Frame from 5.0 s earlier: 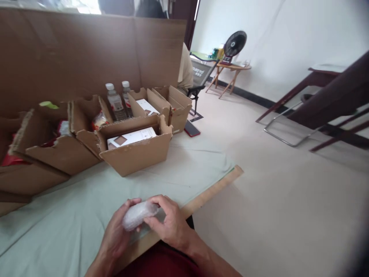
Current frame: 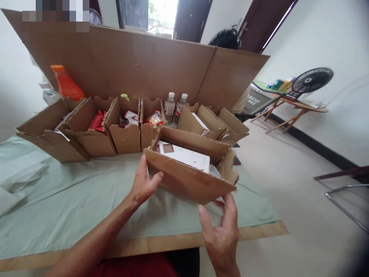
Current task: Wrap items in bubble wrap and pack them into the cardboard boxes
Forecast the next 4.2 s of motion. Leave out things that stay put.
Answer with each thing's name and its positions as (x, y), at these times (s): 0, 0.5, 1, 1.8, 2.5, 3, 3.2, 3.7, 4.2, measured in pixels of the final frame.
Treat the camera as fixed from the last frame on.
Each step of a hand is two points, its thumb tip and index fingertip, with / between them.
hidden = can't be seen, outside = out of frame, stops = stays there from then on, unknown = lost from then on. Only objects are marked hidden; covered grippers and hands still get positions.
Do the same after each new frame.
rolled bubble wrap: (214, 172) (201, 183) (200, 170) hidden hidden hidden hidden hidden hidden
cardboard box with a white carton inside: (190, 168) (193, 167) (196, 151) (182, 127) (185, 125) (180, 125) stops
cardboard box with a red and yellow snack bag inside: (153, 122) (153, 122) (153, 122) (153, 122) (153, 122) (153, 122) (153, 122) (153, 122) (154, 134)
left hand: (161, 168)/(152, 148) (178, 211)/(174, 179) (181, 188)/(176, 165) (169, 154)/(167, 148) (168, 151)/(169, 149) (168, 157)/(169, 151) (168, 185)/(170, 172) (146, 210)/(154, 201) (143, 204)/(151, 199)
right hand: (201, 203)/(224, 187) (200, 194)/(207, 185) (200, 179)/(202, 179) (199, 158)/(200, 155) (194, 155)/(193, 152) (194, 153)/(192, 153) (179, 152)/(177, 148) (154, 138)/(157, 146) (154, 144)/(151, 148)

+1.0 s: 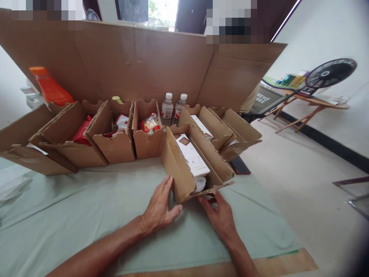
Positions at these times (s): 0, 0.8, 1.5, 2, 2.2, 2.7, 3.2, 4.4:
cardboard box with a white carton inside: (193, 165) (179, 133) (182, 130) (175, 130) stops
cardboard box with a red and yellow snack bag inside: (148, 130) (148, 130) (148, 130) (148, 130) (148, 130) (148, 130) (146, 143) (172, 187)
left hand: (177, 206)/(172, 178) (164, 164)/(163, 156) (164, 160)/(165, 156) (163, 167)/(165, 159) (162, 201)/(165, 185) (135, 234)/(145, 223) (130, 228)/(140, 221) (133, 226)/(128, 203)
right hand: (199, 196)/(202, 195) (199, 168)/(200, 164) (193, 164)/(192, 160) (193, 162)/(191, 162) (174, 163)/(172, 159) (142, 149)/(147, 158) (142, 157)/(139, 162) (193, 216)/(199, 200)

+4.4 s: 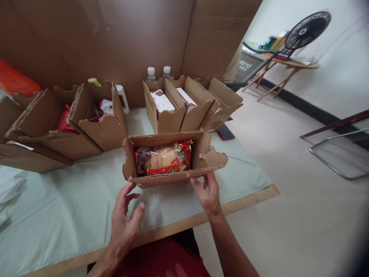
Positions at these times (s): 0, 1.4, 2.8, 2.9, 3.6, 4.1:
cardboard box with a red and yellow snack bag inside: (170, 159) (167, 170) (184, 142) (183, 142) (195, 144) (192, 140)
left hand: (141, 195)/(133, 178) (162, 254)/(171, 226) (158, 172)/(154, 156) (160, 168)/(154, 150) unknown
right hand: (191, 177)/(194, 164) (192, 195)/(191, 184) (199, 162)/(202, 152) (198, 160)/(201, 151) (200, 161)/(202, 156) (198, 159)/(203, 150)

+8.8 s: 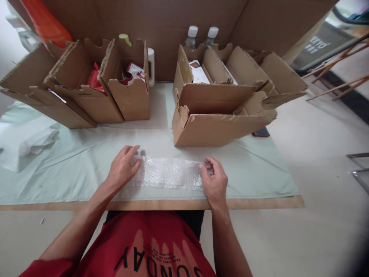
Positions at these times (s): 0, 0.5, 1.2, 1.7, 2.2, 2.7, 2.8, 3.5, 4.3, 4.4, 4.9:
bubble wrap sheet: (170, 173) (165, 172) (170, 175) (168, 177) (167, 175) (161, 180) (158, 178) (147, 172) (151, 170) stops
left hand: (137, 159)/(139, 147) (162, 171)/(163, 157) (156, 171)/(156, 155) (159, 181)/(161, 166) (147, 165)/(150, 156) (140, 170)/(142, 164) (136, 171)/(138, 162) (141, 177)/(144, 164) (141, 178)/(147, 169) stops
right hand: (203, 165)/(205, 158) (168, 169)/(173, 155) (189, 173)/(195, 157) (185, 183)/(187, 169) (193, 168)/(192, 162) (190, 169)/(187, 167) (188, 168)/(184, 165) (161, 135)/(156, 130) (171, 151)/(171, 134) (172, 153)/(171, 137) (177, 151)/(176, 136)

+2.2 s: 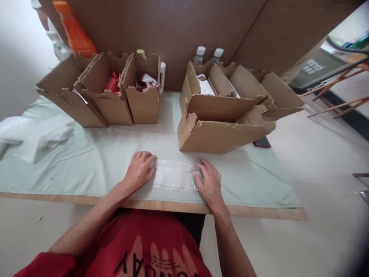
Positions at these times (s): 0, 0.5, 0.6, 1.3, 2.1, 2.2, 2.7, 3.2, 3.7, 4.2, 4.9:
bubble wrap sheet: (173, 175) (169, 178) (167, 176) (160, 170) (161, 169) (162, 169) (163, 169) (162, 167) (163, 162) stops
left hand: (153, 165)/(156, 157) (146, 169)/(148, 164) (143, 170)/(145, 162) (147, 176)/(150, 164) (148, 177)/(153, 169) (148, 177)/(153, 170) (150, 175)/(153, 169) (148, 170)/(150, 166) (142, 180)/(144, 167) (151, 174)/(152, 172) (147, 180)/(151, 168)
right hand: (197, 171)/(196, 166) (195, 172)/(191, 170) (193, 170)/(189, 167) (170, 137)/(165, 133) (176, 154)/(177, 137) (178, 156)/(178, 141) (182, 154)/(182, 140) (175, 195)/(173, 175) (169, 185)/(163, 183) (173, 181)/(171, 177) (160, 185)/(156, 179)

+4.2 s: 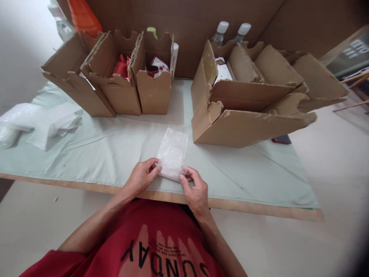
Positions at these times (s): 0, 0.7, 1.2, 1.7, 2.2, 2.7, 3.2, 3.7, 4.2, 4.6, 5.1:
bubble wrap sheet: (172, 155) (172, 155) (174, 157) (176, 157) (176, 159) (176, 158) (175, 158) (176, 160) (175, 166) (177, 167) (175, 171)
left hand: (160, 167)/(161, 166) (156, 174)/(160, 161) (158, 173)/(164, 166) (162, 162)/(165, 158) (163, 170)/(167, 161) (165, 161)/(166, 161) (165, 167)/(169, 156) (166, 162)/(170, 157) (169, 165)/(169, 152) (169, 166)/(166, 157) (179, 172)/(171, 149)
right hand: (183, 176)/(182, 171) (170, 179)/(166, 173) (172, 173)/(168, 172) (177, 175)/(175, 167) (181, 171)/(177, 168) (180, 173)/(178, 164) (180, 169)/(176, 165) (180, 170)/(178, 162) (182, 169)/(178, 166) (186, 167)/(182, 165) (182, 176)/(184, 164)

